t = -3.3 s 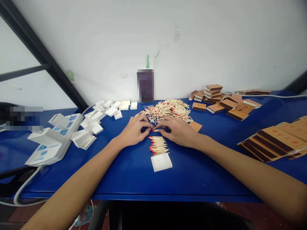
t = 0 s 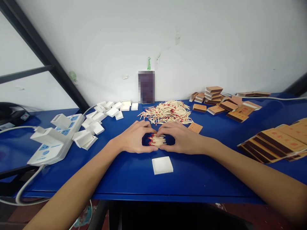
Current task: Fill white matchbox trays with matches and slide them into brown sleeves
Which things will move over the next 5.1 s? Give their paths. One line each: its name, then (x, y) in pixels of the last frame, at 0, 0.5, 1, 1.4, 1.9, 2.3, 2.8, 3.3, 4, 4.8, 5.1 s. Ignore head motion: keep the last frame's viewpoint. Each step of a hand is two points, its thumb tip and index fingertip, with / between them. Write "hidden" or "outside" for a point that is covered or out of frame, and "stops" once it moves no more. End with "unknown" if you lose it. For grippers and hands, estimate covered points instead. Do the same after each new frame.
white matchbox tray: (163, 165) (163, 165) (163, 165) (162, 164) (158, 149) (158, 149) (157, 152) (158, 150) (158, 151) (160, 149) (161, 153)
bunch of red-tipped matches: (157, 141) (156, 138) (155, 137) (161, 135) (157, 134) (157, 142) (157, 150) (158, 149) (158, 150) (160, 149) (161, 154)
left hand: (158, 151)/(156, 138) (157, 145)/(155, 138) (156, 141)/(154, 138) (165, 176)/(160, 152) (157, 145)/(153, 137) (150, 136)/(151, 133) (156, 164)/(150, 149) (155, 159)/(151, 148) (155, 159)/(149, 149) (157, 156)/(152, 144) (157, 161)/(152, 150)
right hand: (160, 147)/(157, 139) (159, 143)/(155, 137) (159, 139)/(155, 138) (160, 138)/(157, 137) (164, 130)/(161, 131) (163, 144)/(157, 144) (162, 150)/(158, 152) (164, 152)/(158, 152) (167, 147)/(168, 151) (168, 135)/(163, 137) (165, 136)/(156, 132)

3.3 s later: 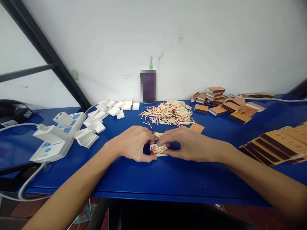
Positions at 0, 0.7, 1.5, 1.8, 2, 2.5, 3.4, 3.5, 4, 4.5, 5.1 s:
bunch of red-tipped matches: (159, 149) (159, 150) (161, 149) (162, 154) stops
left hand: (156, 159)/(151, 148) (156, 159)/(150, 148) (157, 156)/(153, 144) (158, 161)/(153, 150) (158, 155)/(153, 145) (149, 130)/(145, 135) (157, 165)/(155, 152) (157, 165)/(154, 153) (157, 164)/(155, 152) (160, 164)/(156, 151) (157, 150)/(150, 151)
right hand: (165, 151)/(159, 152) (168, 147)/(168, 151) (169, 135)/(164, 137) (166, 135)/(157, 132) (160, 140)/(153, 139) (162, 136)/(157, 136) (165, 154)/(160, 159) (163, 155)/(158, 160) (163, 156)/(159, 153) (165, 153)/(165, 153) (165, 148)/(168, 148)

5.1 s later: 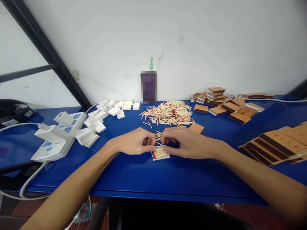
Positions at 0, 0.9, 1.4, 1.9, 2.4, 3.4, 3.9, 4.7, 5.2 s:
white matchbox tray: (161, 153) (163, 153) (163, 153) (163, 153) (163, 153) (165, 154) (166, 153) stops
bunch of red-tipped matches: (161, 153) (163, 153) (163, 153) (163, 153) (163, 153) (165, 153) (165, 152) (168, 154) (168, 154)
left hand: (157, 149)/(150, 150) (156, 141)/(152, 133) (156, 137)/(152, 137) (158, 136)/(156, 136) (159, 135)/(159, 136) (162, 166)/(156, 150) (162, 162)/(155, 149) (164, 147)/(159, 148) (169, 161)/(175, 153)
right hand: (165, 148)/(168, 148) (162, 136)/(159, 138) (164, 136)/(160, 138) (163, 137)/(160, 137) (165, 136)/(161, 136) (171, 150)/(168, 151) (165, 151)/(162, 151) (170, 137)/(172, 140) (177, 140)/(178, 142)

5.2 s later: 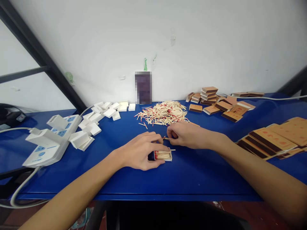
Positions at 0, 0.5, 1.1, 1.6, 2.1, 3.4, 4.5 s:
white matchbox tray: (163, 155) (161, 157) (160, 155) (159, 154) (156, 150) stops
bunch of red-tipped matches: (163, 155) (161, 156) (159, 155) (158, 154) (156, 149) stops
left hand: (164, 162)/(170, 154) (160, 162)/(169, 154) (149, 134)/(153, 133) (165, 161)/(150, 154) (149, 151)/(146, 150) (153, 148)/(152, 150) (156, 158)/(155, 149)
right hand: (172, 140)/(173, 142) (171, 141)/(172, 142) (166, 154)/(167, 153) (162, 154)/(166, 153) (161, 147)/(164, 150) (159, 133)/(156, 132) (169, 144)/(169, 144)

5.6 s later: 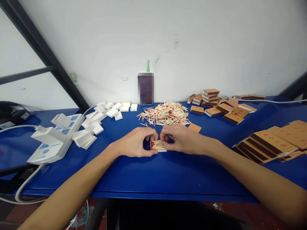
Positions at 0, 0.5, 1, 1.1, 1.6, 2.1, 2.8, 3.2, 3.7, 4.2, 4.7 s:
white matchbox tray: (158, 146) (158, 147) (159, 146) (158, 146) (159, 146) (159, 145) (159, 145) (159, 145) (162, 142) stops
bunch of red-tipped matches: (158, 145) (156, 145) (158, 145) (158, 145) (157, 144) (158, 144) (158, 144) (158, 144) (162, 141) stops
brown matchbox sleeve: (195, 128) (195, 128) (195, 128) (195, 128) (195, 128) (195, 128) (195, 128) (195, 128) (192, 130) (190, 136) (178, 141)
left hand: (158, 154)/(156, 144) (158, 154)/(153, 144) (156, 144)/(153, 144) (156, 143)/(154, 144) (156, 153)/(156, 143) (156, 153)/(156, 144) (156, 153)/(155, 143) (158, 151)/(156, 142) (159, 148)/(160, 141) (159, 147)/(161, 141) (159, 146)/(161, 138)
right hand: (164, 144)/(166, 144) (160, 147)/(159, 148) (160, 148)/(162, 146) (161, 148)/(163, 146) (161, 148)/(159, 150) (163, 146)/(164, 147) (159, 143)/(158, 145) (159, 142)/(159, 144) (195, 133)/(188, 130) (193, 140)/(186, 134) (179, 148)/(176, 142)

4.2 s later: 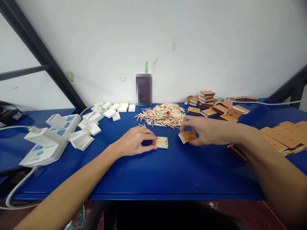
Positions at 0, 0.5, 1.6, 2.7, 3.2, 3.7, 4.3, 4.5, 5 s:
white matchbox tray: (160, 142) (160, 141) (159, 138) (156, 134) (155, 134) hidden hidden hidden hidden
bunch of red-tipped matches: (160, 142) (160, 141) (158, 136) (156, 134) hidden hidden hidden hidden hidden
brown matchbox sleeve: (187, 137) (176, 142) (171, 138) (165, 134) (164, 134) (160, 145) (158, 148) (158, 143) (158, 141)
left hand: (157, 147)/(159, 141) (157, 147)/(159, 139) (156, 144)/(157, 134) (156, 142)/(159, 137) (158, 143)/(158, 130) (159, 158)/(155, 142) (157, 156)/(153, 147) (157, 153)/(154, 144) (157, 148)/(151, 143)
right hand: (190, 141)/(183, 135) (177, 148)/(174, 142) (170, 145)/(164, 137) (163, 141)/(160, 133) (162, 142)/(161, 134) (163, 148)/(154, 145) (161, 151)/(152, 146) (161, 147)/(152, 141) (162, 146)/(150, 139)

